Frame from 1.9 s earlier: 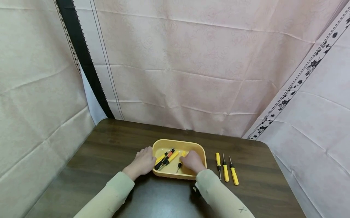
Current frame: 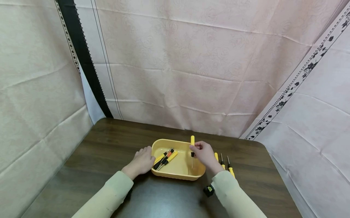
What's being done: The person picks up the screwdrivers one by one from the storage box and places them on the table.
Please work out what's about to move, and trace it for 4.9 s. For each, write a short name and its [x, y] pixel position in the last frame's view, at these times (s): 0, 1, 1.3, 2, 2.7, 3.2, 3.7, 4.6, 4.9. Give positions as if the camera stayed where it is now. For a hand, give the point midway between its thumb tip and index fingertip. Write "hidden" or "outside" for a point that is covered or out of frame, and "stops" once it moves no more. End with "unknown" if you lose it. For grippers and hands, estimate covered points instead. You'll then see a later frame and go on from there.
yellow-handled screwdriver: [192, 150] [210, 151] [220, 154] [239, 164] [237, 169] stops
right hand: [190, 146] [209, 147] [219, 150] [236, 160] [236, 168] [235, 168] [234, 158] [193, 150] [182, 154]

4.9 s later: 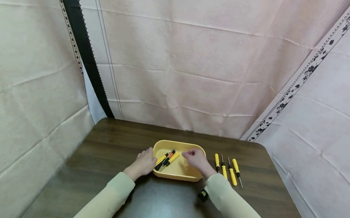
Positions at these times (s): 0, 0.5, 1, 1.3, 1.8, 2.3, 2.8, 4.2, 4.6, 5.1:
yellow-handled screwdriver: [170, 161] [170, 161] [170, 161] [169, 161] [170, 161] [175, 163] [179, 160] [209, 154] [216, 156] [229, 161]
right hand: [183, 155] [176, 159] [177, 160] [176, 160] [175, 159] [176, 159] [178, 157] [206, 148] [215, 150] [228, 154]

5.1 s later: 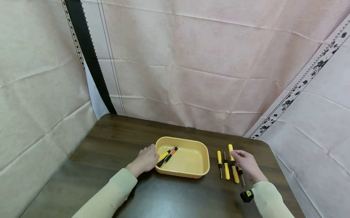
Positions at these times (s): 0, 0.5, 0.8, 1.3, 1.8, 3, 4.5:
yellow-handled screwdriver: [232, 158] [245, 165] [248, 169] [247, 170] stops
right hand: [230, 152] [243, 159] [246, 163] [245, 164] [245, 165] [238, 151] [184, 147]

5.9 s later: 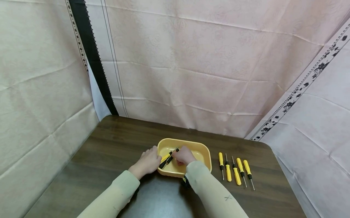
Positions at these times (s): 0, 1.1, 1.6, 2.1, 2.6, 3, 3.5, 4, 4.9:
orange and black screwdriver: [172, 157] [173, 157] [176, 157] [178, 154] [182, 151] [193, 150] [204, 151] [221, 153] [245, 163]
right hand: [175, 158] [172, 156] [175, 154] [178, 148] [182, 145] [191, 144] [203, 144] [219, 146] [243, 157]

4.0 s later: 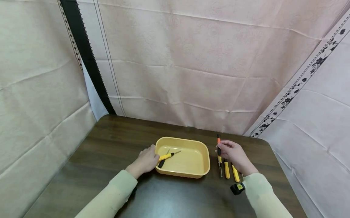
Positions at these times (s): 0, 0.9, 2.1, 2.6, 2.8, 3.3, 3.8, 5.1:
orange and black screwdriver: [219, 151] [243, 160] [256, 170] stops
right hand: [217, 144] [241, 154] [254, 165] [253, 166] [253, 166] [252, 167] [253, 166] [198, 146]

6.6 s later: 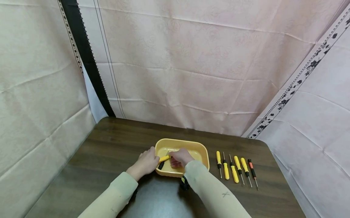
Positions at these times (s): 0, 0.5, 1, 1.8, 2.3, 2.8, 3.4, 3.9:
yellow-handled screwdriver: [168, 157] [170, 159] [171, 158] [180, 154] [186, 152] [188, 152] [198, 149] [217, 151]
right hand: [167, 156] [169, 157] [170, 156] [179, 149] [183, 150] [186, 149] [196, 146] [215, 146]

